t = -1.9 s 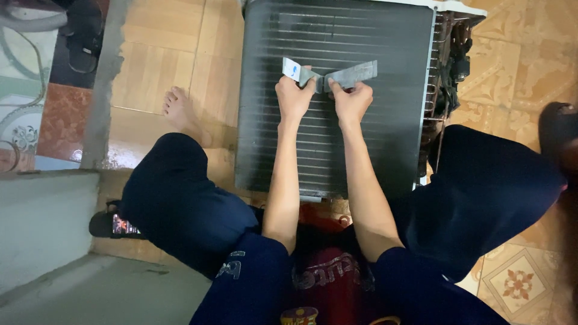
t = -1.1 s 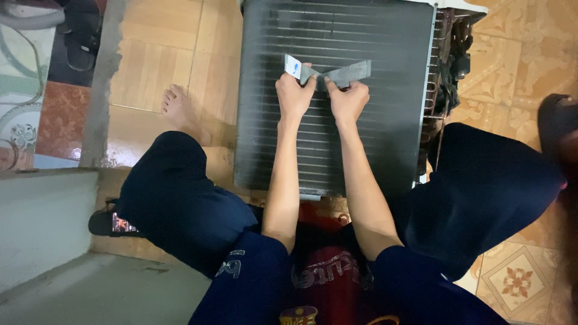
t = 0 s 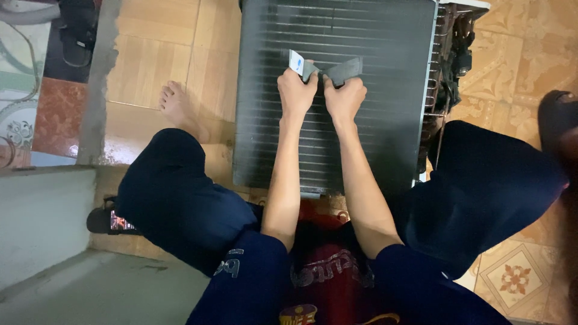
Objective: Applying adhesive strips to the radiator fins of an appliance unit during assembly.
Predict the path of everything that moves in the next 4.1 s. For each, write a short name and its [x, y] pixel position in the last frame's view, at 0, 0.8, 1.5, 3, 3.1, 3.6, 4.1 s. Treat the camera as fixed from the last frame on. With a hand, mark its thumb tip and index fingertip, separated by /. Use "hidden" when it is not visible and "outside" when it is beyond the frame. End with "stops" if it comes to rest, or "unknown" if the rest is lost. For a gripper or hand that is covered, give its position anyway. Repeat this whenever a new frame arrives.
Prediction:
bent metal strip with white and blue label: [305, 67] [305, 63] [293, 64] [296, 65] [296, 65] [302, 63] [296, 65]
left hand: [318, 69]/[310, 69] [322, 65]/[317, 65] [305, 67]/[301, 59] [307, 70]/[304, 60] stops
right hand: [331, 76]/[339, 96] [332, 70]/[338, 85] [328, 66]/[330, 80] [325, 68]/[334, 91] stops

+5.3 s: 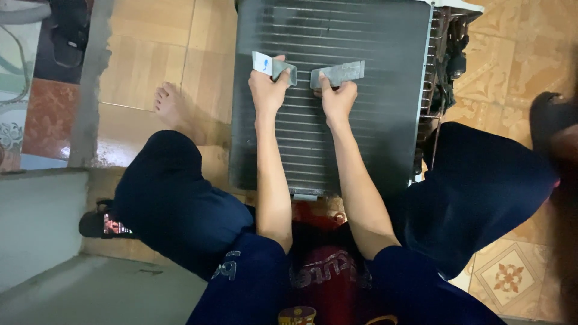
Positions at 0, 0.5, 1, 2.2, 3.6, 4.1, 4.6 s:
bent metal strip with white and blue label: [275, 68] [282, 66] [274, 65] [281, 7] stops
plain grey bent metal strip: [339, 73] [335, 78] [342, 77] [343, 9] stops
left hand: [285, 74]/[284, 59] [294, 74]/[291, 59] [286, 60]/[276, 54] [295, 6]/[293, 16] stops
right hand: [323, 76]/[324, 81] [320, 75]/[323, 95] [322, 70]/[322, 95] [326, 12]/[328, 24] [325, 12]/[329, 33] [326, 11]/[326, 30] [326, 15]/[326, 27]

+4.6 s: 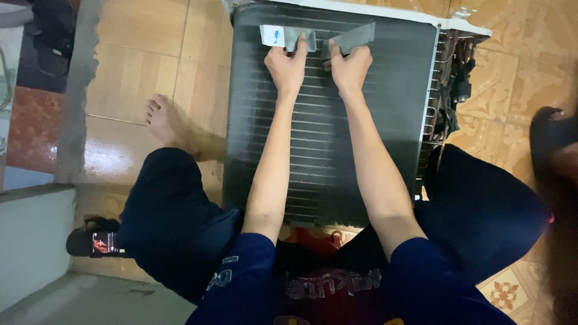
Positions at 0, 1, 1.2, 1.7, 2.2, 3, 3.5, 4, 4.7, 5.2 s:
bent metal strip with white and blue label: [287, 37] [288, 38] [290, 38] [293, 40] [293, 39] [292, 36] [296, 27] [302, 24] [310, 22] [311, 20]
plain grey bent metal strip: [350, 40] [354, 42] [358, 39] [358, 41] [356, 41] [363, 40] [360, 32] [360, 28] [361, 27] [359, 24]
left hand: [302, 37]/[300, 46] [303, 38]/[300, 44] [304, 38]/[300, 45] [308, 44]/[303, 51] [307, 44]/[303, 47] [307, 40]/[303, 49] [310, 30]/[306, 35] [316, 28]/[312, 28] [321, 29]/[318, 31] [323, 27]/[319, 29]
right hand: [333, 43]/[333, 55] [336, 42]/[335, 58] [340, 40]/[341, 55] [339, 44]/[342, 57] [336, 44]/[339, 59] [345, 37]/[342, 55] [341, 32]/[342, 53] [341, 29]/[346, 48] [340, 30]/[345, 50] [339, 28]/[346, 46]

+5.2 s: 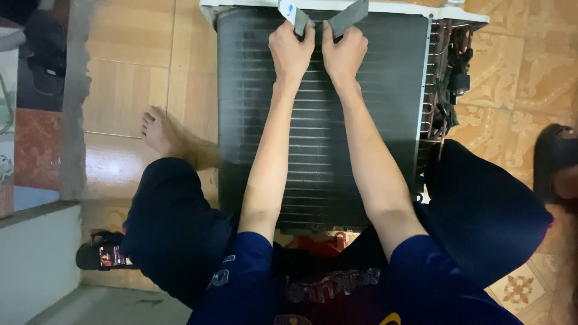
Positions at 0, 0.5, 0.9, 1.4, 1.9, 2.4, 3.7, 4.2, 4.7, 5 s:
bent metal strip with white and blue label: [296, 17] [304, 15] [301, 14] [278, 27] [281, 31] stops
plain grey bent metal strip: [348, 17] [344, 18] [346, 18] [345, 27] [342, 29] [342, 28] [341, 31] [340, 30] [337, 34] [338, 35]
left hand: [309, 24]/[305, 26] [313, 25]/[307, 32] [312, 25]/[308, 28] [293, 31]/[290, 34] [296, 35]/[292, 38] [297, 35]/[294, 37] [293, 35]/[290, 41] [297, 37]/[294, 39] stops
right hand: [327, 23]/[336, 41] [323, 24]/[332, 47] [325, 21]/[335, 48] [327, 26]/[331, 52] [325, 30]/[331, 53] [325, 30]/[333, 57] [323, 33]/[330, 56] stops

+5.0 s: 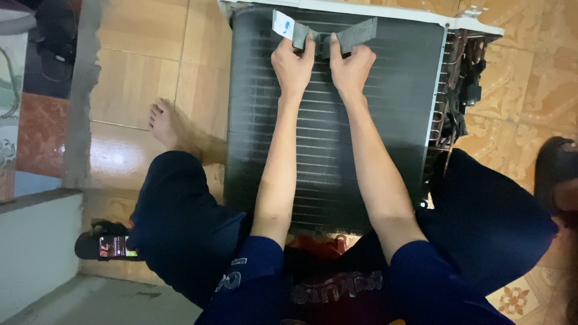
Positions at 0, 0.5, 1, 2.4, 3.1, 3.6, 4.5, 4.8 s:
bent metal strip with white and blue label: [295, 31] [296, 29] [296, 26] [300, 22] [298, 23] [298, 24] [297, 29] [278, 32]
plain grey bent metal strip: [352, 36] [352, 34] [351, 33] [351, 26] [353, 27] [364, 29] [363, 31] [389, 39]
left hand: [310, 37]/[306, 41] [311, 35]/[306, 41] [311, 34]/[307, 36] [315, 30]/[311, 32] [313, 31]/[309, 32] [314, 30]/[310, 37] [313, 36]/[308, 37] [294, 35]/[289, 38]
right hand: [335, 35]/[341, 60] [333, 35]/[341, 63] [332, 36]/[339, 61] [332, 29]/[338, 55] [334, 27]/[339, 56] [346, 24]/[343, 48] [345, 29]/[343, 46] [372, 35]/[367, 50]

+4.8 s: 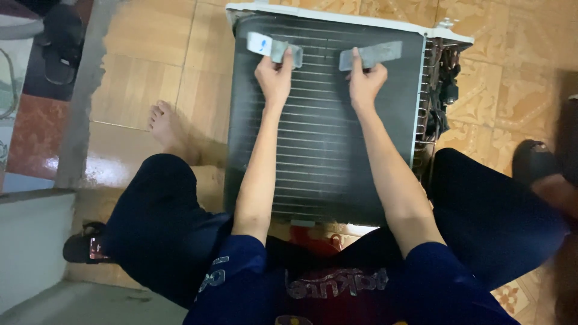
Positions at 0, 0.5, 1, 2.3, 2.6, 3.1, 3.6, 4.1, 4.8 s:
bent metal strip with white and blue label: [275, 50] [279, 64] [288, 67] [302, 54] [296, 59] [299, 63] [295, 87] stops
plain grey bent metal strip: [371, 55] [370, 66] [360, 68] [354, 63] [349, 67] [350, 73] [348, 86] [340, 83] [337, 84]
left hand: [289, 52]/[284, 55] [296, 68]/[291, 77] [302, 70]/[297, 80] [321, 63]/[310, 71] [319, 68]/[308, 76] [320, 72]/[311, 77] [317, 88]/[307, 93] [311, 86]/[304, 92] [316, 88]/[306, 95]
right hand: [356, 52]/[353, 65] [352, 61]/[350, 86] [347, 63]/[344, 82] [334, 68]/[339, 85] [329, 69]/[336, 87] [331, 74]/[337, 94] [333, 84]/[332, 105] [327, 86]/[328, 100] [325, 93]/[325, 107]

